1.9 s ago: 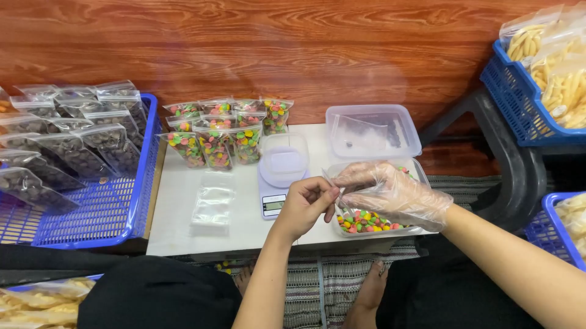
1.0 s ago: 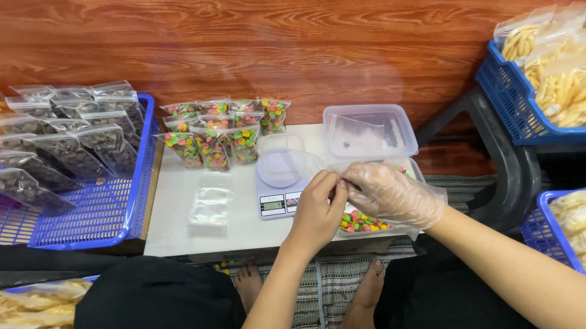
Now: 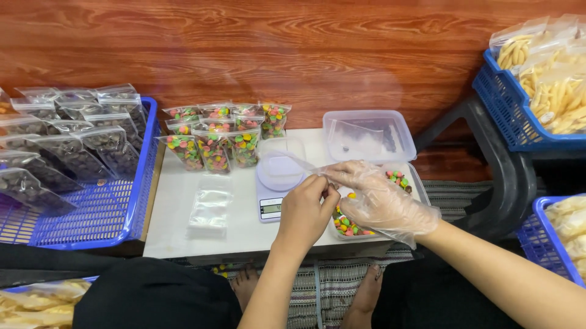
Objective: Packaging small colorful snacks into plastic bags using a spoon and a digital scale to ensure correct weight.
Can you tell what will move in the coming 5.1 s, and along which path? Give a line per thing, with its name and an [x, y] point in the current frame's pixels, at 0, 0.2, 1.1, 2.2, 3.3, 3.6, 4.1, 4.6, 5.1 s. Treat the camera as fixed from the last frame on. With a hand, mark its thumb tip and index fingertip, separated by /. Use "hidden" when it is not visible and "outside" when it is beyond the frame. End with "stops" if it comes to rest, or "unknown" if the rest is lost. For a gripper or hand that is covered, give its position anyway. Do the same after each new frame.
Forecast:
clear plastic zip bag: [298, 164] [293, 164] [289, 187] [273, 174] [322, 209] [327, 211] stops
metal spoon: hidden hidden [371, 200] hidden [360, 201] [355, 206] [373, 183] [387, 198] [369, 213]
left hand: [332, 188]/[325, 201] [333, 187]/[328, 198] [257, 165]/[263, 149] [288, 161]/[223, 169] [352, 210]/[333, 199] [356, 213]/[335, 202] [360, 214]/[337, 203] [352, 219]/[337, 205] [352, 218]/[337, 205]
right hand: [346, 199]/[318, 172] [342, 203]/[309, 171] [308, 227]/[276, 202] [311, 195]/[290, 191] [371, 208]/[365, 200] [364, 212]/[367, 205] [397, 178]/[387, 177] [406, 201]/[400, 202] [386, 205]/[378, 203]

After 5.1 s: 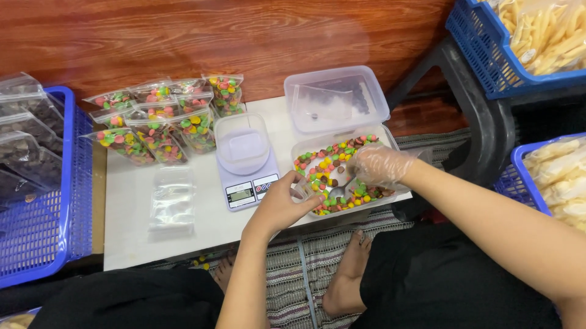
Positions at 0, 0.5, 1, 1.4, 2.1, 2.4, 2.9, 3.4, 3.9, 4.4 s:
clear plastic zip bag: [299, 194] [302, 192] [306, 191] [312, 182] [300, 178] [297, 187] [300, 197] [303, 188] [308, 183] [309, 182]
metal spoon: [343, 187] [337, 183] [353, 167] [359, 156] [329, 139] [343, 149] [339, 184] [345, 164] [344, 161] [320, 165]
left hand: [321, 201]/[305, 186] [329, 198]/[306, 177] [332, 198]/[306, 180] [340, 190]/[314, 161] [329, 177]/[297, 156] [323, 198]/[298, 173] [318, 216]/[302, 183] [326, 198]/[302, 179] [332, 193]/[308, 164] [337, 186]/[309, 158]
right hand: [361, 175]/[353, 174] [354, 171]/[340, 179] [374, 156]/[363, 163] [388, 142]/[368, 149] [364, 124]/[354, 121] [365, 140]/[357, 139] [346, 177]/[333, 183] [367, 155]/[352, 160] [366, 146]/[349, 148] [341, 154]/[333, 154]

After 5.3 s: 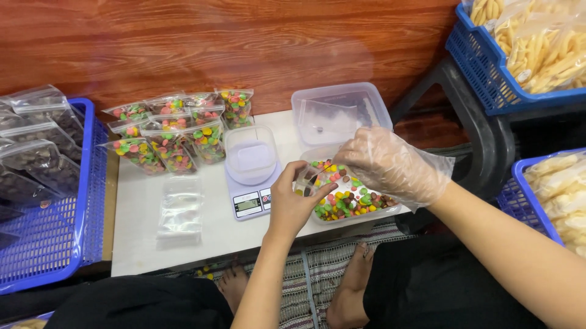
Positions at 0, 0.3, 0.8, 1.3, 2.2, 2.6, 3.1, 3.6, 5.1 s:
clear plastic zip bag: [307, 186] [302, 197] [312, 207] [312, 203] [324, 191] [316, 188] [300, 190] [305, 197] [305, 192]
metal spoon: [321, 170] [350, 156] [348, 191] [344, 191] [337, 178] [334, 161] [330, 138] [329, 177] [316, 166]
left hand: [336, 187]/[311, 169] [331, 201]/[309, 180] [330, 226]/[311, 193] [338, 220]/[310, 187] [350, 204]/[325, 171] [340, 194]/[311, 167] [323, 179]/[297, 169] [329, 192]/[307, 180] [335, 191]/[305, 167]
right hand: [343, 159]/[334, 164] [372, 141]/[365, 139] [360, 179]/[352, 184] [359, 183]/[349, 187] [352, 175]/[345, 179] [340, 179]/[338, 183] [365, 129]/[353, 127] [347, 167]/[336, 168] [347, 150]/[337, 159]

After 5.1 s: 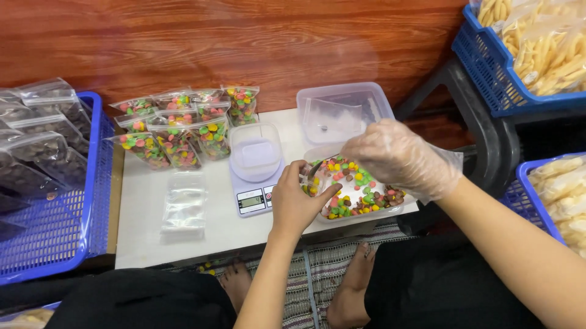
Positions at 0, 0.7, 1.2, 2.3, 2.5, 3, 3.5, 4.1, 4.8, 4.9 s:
clear plastic zip bag: [309, 190] [308, 209] [322, 217] [320, 160] [321, 168] [325, 170] [327, 181] [327, 177] [328, 195] [330, 216]
metal spoon: [321, 164] hidden hidden [348, 185] [348, 185] [348, 185] hidden hidden hidden hidden
left hand: [339, 189]/[309, 165] [324, 177]/[333, 168] [338, 184]/[348, 179] [312, 164]/[309, 160] [323, 173]/[321, 160] [322, 175]/[320, 165] [321, 173]/[324, 166] [311, 164]/[317, 159] [277, 161]/[324, 161] [300, 175]/[336, 171]
right hand: [353, 148]/[342, 157] [328, 191]/[313, 186] [341, 204]/[331, 210] [337, 159]/[326, 157] [336, 166]/[325, 160] [338, 168]/[324, 162] [336, 175]/[322, 172] [343, 178]/[328, 181] [350, 175]/[339, 183] [348, 191]/[338, 199]

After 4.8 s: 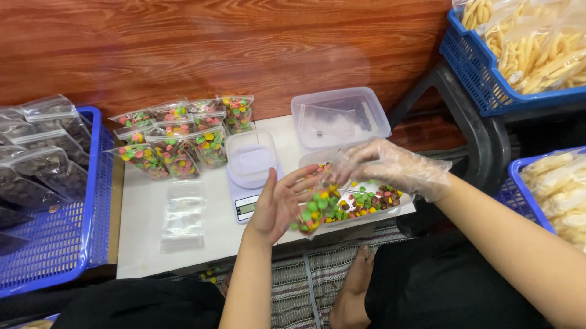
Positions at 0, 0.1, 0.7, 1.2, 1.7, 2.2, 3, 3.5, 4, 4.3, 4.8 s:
clear plastic zip bag: [320, 199] [323, 220] [300, 207] [303, 213] [299, 212] [298, 216] [297, 220] [297, 220] [298, 219] [301, 217] [310, 196]
metal spoon: hidden hidden [338, 188] [336, 190] [333, 200] [325, 167] [348, 176] [347, 189] [346, 193] [349, 179] [320, 184]
left hand: [270, 168]/[317, 166] [293, 181]/[329, 175] [319, 188]/[318, 174] [323, 198]/[312, 178] [322, 200]/[307, 167] [323, 201]/[310, 173] [329, 205]/[312, 181] [329, 205]/[313, 179] [328, 204]/[313, 179] [331, 212]/[313, 180] [338, 206]/[318, 161]
right hand: [341, 178]/[331, 187] [340, 195]/[330, 203] [353, 193]/[348, 192] [350, 197]/[354, 194] [350, 197]/[350, 197] [341, 169]/[335, 164] [368, 176]/[368, 171] [359, 193]/[356, 198] [354, 210]/[349, 211] [362, 177]/[356, 178] [341, 177]/[333, 175]

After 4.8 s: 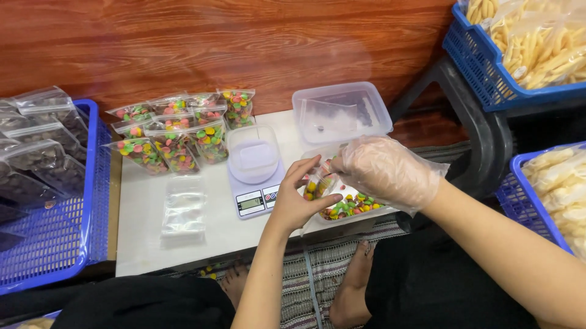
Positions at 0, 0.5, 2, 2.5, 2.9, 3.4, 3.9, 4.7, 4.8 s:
clear plastic zip bag: [311, 192] [300, 200] [242, 158] [245, 162] [245, 162] [250, 163] [253, 161] [289, 169] [296, 194]
metal spoon: [322, 179] [351, 162] [330, 205] stops
left hand: [340, 201]/[320, 156] [311, 185]/[311, 154] [169, 165]/[186, 162] [159, 170]/[180, 167] [151, 174]/[177, 168] [199, 155]/[216, 160] [234, 188]/[234, 162] [246, 158]/[240, 150] [275, 161]/[298, 156]
right hand: [343, 173]/[334, 171] [369, 164]/[368, 160] [257, 158]/[254, 156] [284, 135]/[270, 129] [292, 145]/[281, 142] [275, 175]/[264, 171] [274, 166]/[263, 166] [308, 141]/[297, 143] [317, 160]/[308, 162]

